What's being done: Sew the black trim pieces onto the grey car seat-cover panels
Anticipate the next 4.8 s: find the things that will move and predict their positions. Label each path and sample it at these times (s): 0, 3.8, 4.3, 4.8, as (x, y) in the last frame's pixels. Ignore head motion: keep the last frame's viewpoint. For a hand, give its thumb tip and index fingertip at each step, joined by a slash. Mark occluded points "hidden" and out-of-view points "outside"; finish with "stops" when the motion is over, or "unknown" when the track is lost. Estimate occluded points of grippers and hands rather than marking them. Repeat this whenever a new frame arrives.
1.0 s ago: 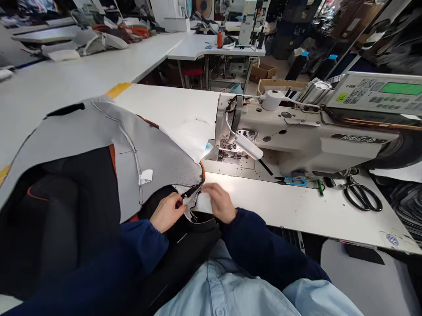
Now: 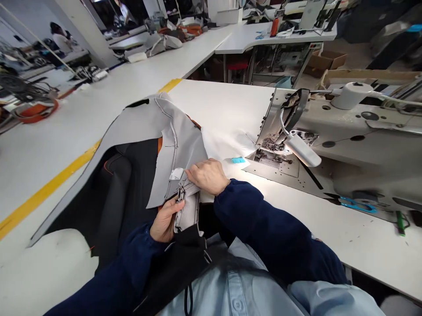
grey and black car seat cover: (142, 184) (283, 146) (283, 146) (176, 132)
curved black trim strip: hidden (393, 215) (265, 162) (223, 145)
right hand: (186, 171)/(196, 175) (391, 313)/(379, 312) (235, 187)/(231, 171) (203, 192)/(198, 176)

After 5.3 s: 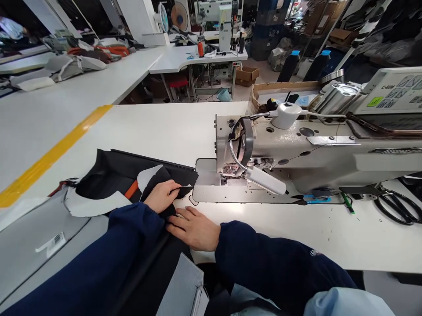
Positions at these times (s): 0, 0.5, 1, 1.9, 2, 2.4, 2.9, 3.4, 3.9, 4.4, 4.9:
grey and black car seat cover: (96, 235) (112, 221) (122, 213) (127, 212) (130, 214) (156, 221) (175, 215) (177, 230) (187, 226) (188, 221) (184, 221)
curved black trim strip: (152, 180) (153, 177) (160, 178) (161, 176) (163, 177) (186, 186) (189, 189) (187, 186) (189, 184) (185, 178) (187, 181)
left hand: (177, 187)/(181, 188) (179, 184)/(189, 181) (187, 183)/(193, 182) (188, 187)/(197, 181) (191, 188)/(199, 179) (213, 191)/(221, 181) (221, 192)/(224, 187) (214, 198)/(225, 192) (214, 194)/(222, 193) (210, 187)/(219, 188) (215, 194)/(218, 197)
right hand: (178, 234)/(166, 226) (174, 229)/(171, 225) (175, 226)/(176, 229) (176, 231)/(177, 232) (181, 231)/(182, 232) (211, 238)/(213, 241) (218, 244)/(219, 248) (216, 256)/(216, 251) (220, 247)/(219, 242) (215, 205)/(212, 205) (219, 207)/(215, 204)

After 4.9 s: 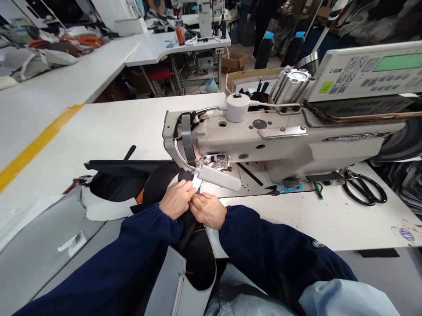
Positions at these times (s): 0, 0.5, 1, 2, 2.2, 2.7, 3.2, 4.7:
grey and black car seat cover: (112, 235) (119, 224) (122, 225) (118, 227) (122, 222) (127, 222) (93, 194) (110, 193)
curved black trim strip: (158, 183) (161, 180) (163, 185) (164, 179) (166, 177) (183, 176) (183, 169) (189, 178)
left hand: (188, 193)/(193, 195) (186, 192)/(195, 186) (190, 193)/(196, 192) (196, 185)/(198, 189) (197, 179)/(202, 182) (137, 253)/(149, 233) (121, 197)/(141, 190) (191, 187)/(196, 190)
right hand: (192, 206)/(190, 203) (200, 194)/(197, 193) (201, 206)/(197, 207) (205, 198)/(198, 194) (206, 194)/(198, 190) (209, 195)/(202, 189) (192, 189)/(197, 189) (199, 202)/(197, 197)

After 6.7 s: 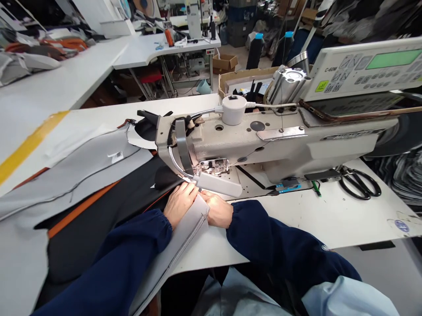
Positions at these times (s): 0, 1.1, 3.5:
grey and black car seat cover: (99, 206) (92, 211) (105, 204)
left hand: (195, 196)/(196, 194) (173, 176)/(184, 171) (196, 194)/(194, 197)
right hand: (201, 209)/(201, 212) (196, 288)/(180, 273) (184, 240)/(188, 243)

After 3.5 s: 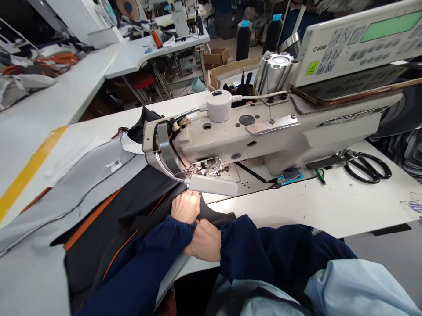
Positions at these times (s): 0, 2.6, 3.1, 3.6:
grey and black car seat cover: (105, 215) (104, 205) (101, 199) (97, 192)
left hand: (197, 195)/(195, 198) (200, 190)/(195, 185) unknown

